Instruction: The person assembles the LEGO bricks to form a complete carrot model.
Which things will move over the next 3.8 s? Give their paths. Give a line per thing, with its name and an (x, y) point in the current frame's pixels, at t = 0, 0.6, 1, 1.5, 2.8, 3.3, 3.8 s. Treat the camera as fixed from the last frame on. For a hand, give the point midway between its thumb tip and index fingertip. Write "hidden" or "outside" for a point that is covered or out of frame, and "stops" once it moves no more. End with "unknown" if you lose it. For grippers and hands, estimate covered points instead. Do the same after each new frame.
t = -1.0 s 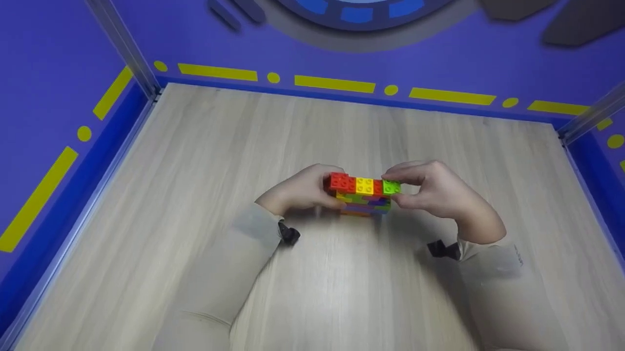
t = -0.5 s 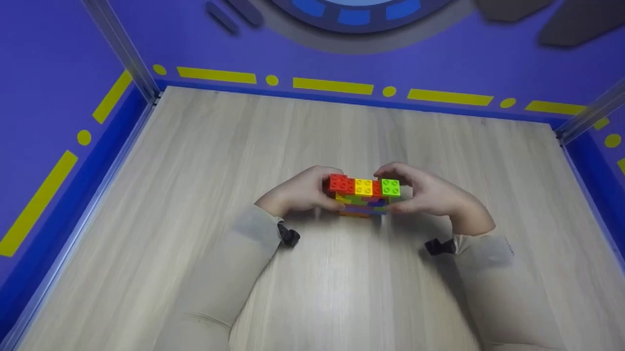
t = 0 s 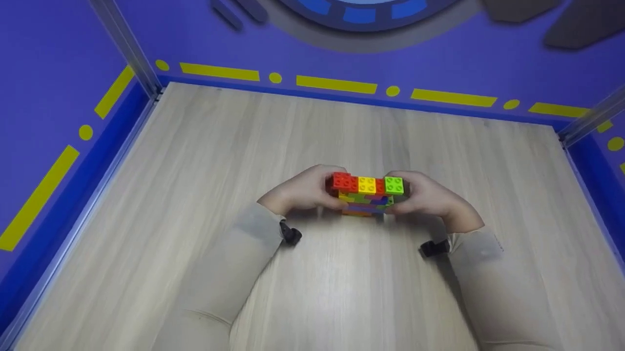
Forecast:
multicolored LEGO carrot model: (365, 195) (364, 177) (363, 167) (362, 168) stops
left hand: (355, 202) (348, 177) (340, 170) stops
right hand: (384, 204) (385, 186) (387, 174) stops

